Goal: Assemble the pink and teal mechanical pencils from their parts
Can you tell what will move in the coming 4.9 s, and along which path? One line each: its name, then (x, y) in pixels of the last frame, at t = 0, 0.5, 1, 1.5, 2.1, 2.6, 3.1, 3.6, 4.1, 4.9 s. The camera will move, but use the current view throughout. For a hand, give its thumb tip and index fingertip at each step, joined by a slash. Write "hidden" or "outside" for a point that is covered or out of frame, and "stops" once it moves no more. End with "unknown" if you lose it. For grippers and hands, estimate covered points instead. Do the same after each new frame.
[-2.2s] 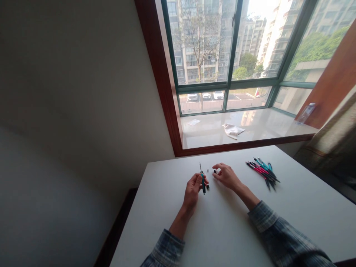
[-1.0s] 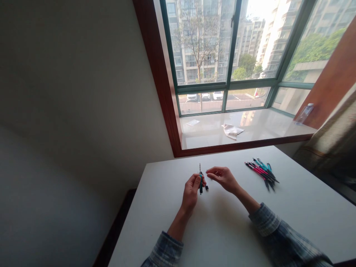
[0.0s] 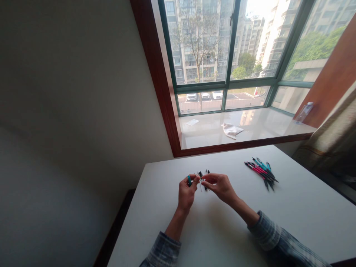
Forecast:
teal pencil barrel: (189, 180) (179, 179) (182, 179) (184, 179) (185, 179) (186, 179) (186, 179) (187, 180) stops
left hand: (200, 177)/(200, 179) (187, 172)/(187, 175) (191, 173)/(190, 177) (193, 174)/(192, 176) (194, 174)/(193, 176) (194, 174)/(193, 176) (195, 174)/(194, 176) (196, 174)/(195, 176) (197, 174)/(196, 176) (199, 174)/(198, 176)
right hand: (202, 183)/(201, 180) (214, 188)/(211, 186) (213, 189)/(209, 189) (210, 188)/(208, 188) (211, 187)/(207, 187) (210, 187)/(208, 189) (210, 188)/(208, 190) (214, 172)/(211, 173) (213, 172)/(210, 170) (209, 167)/(206, 167)

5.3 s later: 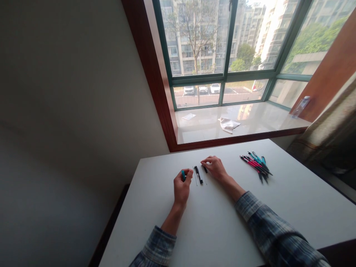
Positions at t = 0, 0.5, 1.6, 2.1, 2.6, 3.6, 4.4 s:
left hand: (193, 170)/(192, 172) (191, 170)/(190, 172) (192, 170)/(191, 172) (196, 173)/(198, 175) (198, 174)/(200, 178) (193, 171)/(194, 170) (186, 168)/(186, 163)
right hand: (203, 162)/(201, 163) (207, 166)/(206, 167) (205, 162)/(202, 165) (199, 179)/(193, 170) (197, 178)/(193, 172) (206, 168)/(202, 164) (189, 183)/(192, 180)

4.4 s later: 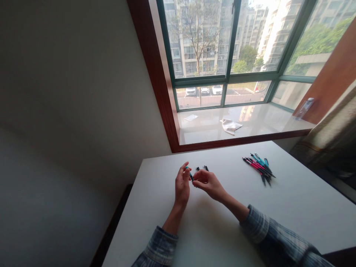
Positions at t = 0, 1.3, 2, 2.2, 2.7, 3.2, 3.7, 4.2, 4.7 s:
teal pencil barrel: (190, 174) (218, 172) (210, 173) (210, 173) (212, 176) stops
left hand: (188, 168)/(189, 163) (199, 175)/(196, 174) (201, 175)/(199, 174) (201, 175)/(199, 174) (209, 180)/(207, 180) (209, 182)/(204, 168) (210, 181)/(205, 163) (207, 182)/(205, 164) (207, 183)/(205, 165)
right hand: (192, 183)/(194, 180) (223, 176)/(220, 175) (214, 181)/(211, 180) (214, 180)/(211, 179) (208, 178)/(207, 179) (210, 170)/(209, 171) (208, 172)/(205, 174) (208, 171)/(204, 172) (216, 176)/(214, 178)

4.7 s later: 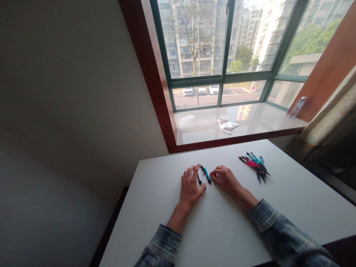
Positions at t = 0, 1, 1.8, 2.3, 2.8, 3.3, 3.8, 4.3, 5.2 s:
teal mechanical pencil: (253, 158) (253, 158) (253, 156) (250, 146) (196, 173) (197, 168) (198, 172) stops
black pencil grip: hidden hidden hidden hidden (194, 164) (201, 167) (202, 172) stops
small silver pencil tip: hidden hidden hidden hidden (193, 158) (200, 164) (207, 170) stops
left hand: (203, 183)/(201, 165) (203, 181)/(200, 165) (202, 178)/(199, 164) (197, 174)/(197, 167) (196, 171)/(201, 169) (195, 172)/(199, 168) (197, 177)/(199, 174) stops
right hand: (212, 176)/(210, 178) (211, 175)/(208, 175) (251, 153)/(251, 153) (247, 144)/(247, 146) (200, 184)/(194, 183) (213, 162)/(217, 174) (207, 167)/(211, 177) (207, 168)/(208, 174) (206, 170)/(206, 171)

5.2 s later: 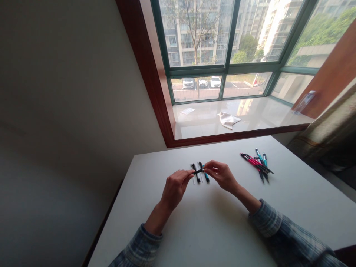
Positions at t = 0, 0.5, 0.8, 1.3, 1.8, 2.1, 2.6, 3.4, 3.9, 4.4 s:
teal mechanical pencil: (195, 172) (195, 172) (195, 172) (195, 172) (196, 175) (196, 176) (192, 172) (187, 171) (188, 177) (188, 178)
black pencil grip: (199, 171) (198, 170) (199, 170) (199, 172) (201, 171) (201, 172) (196, 167) (192, 165) (197, 172) (198, 173)
small silver pencil tip: (204, 169) (204, 168) (205, 168) (204, 169) (206, 168) (206, 168) (210, 166) (205, 162) stops
right hand: (205, 170)/(204, 171) (206, 167)/(207, 171) (206, 167)/(206, 170) (206, 169)/(205, 170) (208, 167)/(206, 168) (209, 168)/(208, 170) (211, 166)/(208, 162) (207, 162)/(204, 157) (197, 173)/(207, 179) (196, 172)/(205, 179)

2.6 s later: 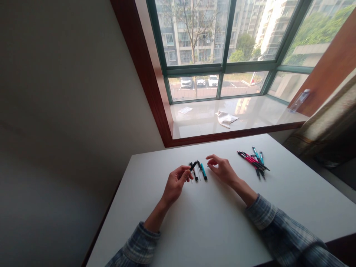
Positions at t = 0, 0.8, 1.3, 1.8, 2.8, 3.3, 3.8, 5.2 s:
teal mechanical pencil: (190, 171) (186, 170) (186, 175) (187, 176) (166, 173) (167, 175) (168, 176) (176, 172)
black pencil grip: (194, 165) (190, 164) (195, 171) (196, 172) (167, 160) (168, 159) (170, 159) (207, 166)
left hand: (191, 170)/(193, 171) (189, 171)/(188, 168) (192, 176)/(192, 173) (194, 176)/(195, 178) (169, 166)/(171, 165) (169, 167)/(173, 165) (171, 167)/(175, 165) (178, 167)/(179, 166)
right hand: (209, 164)/(206, 160) (205, 160)/(202, 156) (196, 172)/(205, 177) (194, 170)/(203, 177) (167, 163)/(166, 150) (167, 163)/(165, 150) (169, 162)/(167, 150) (208, 173)/(203, 159)

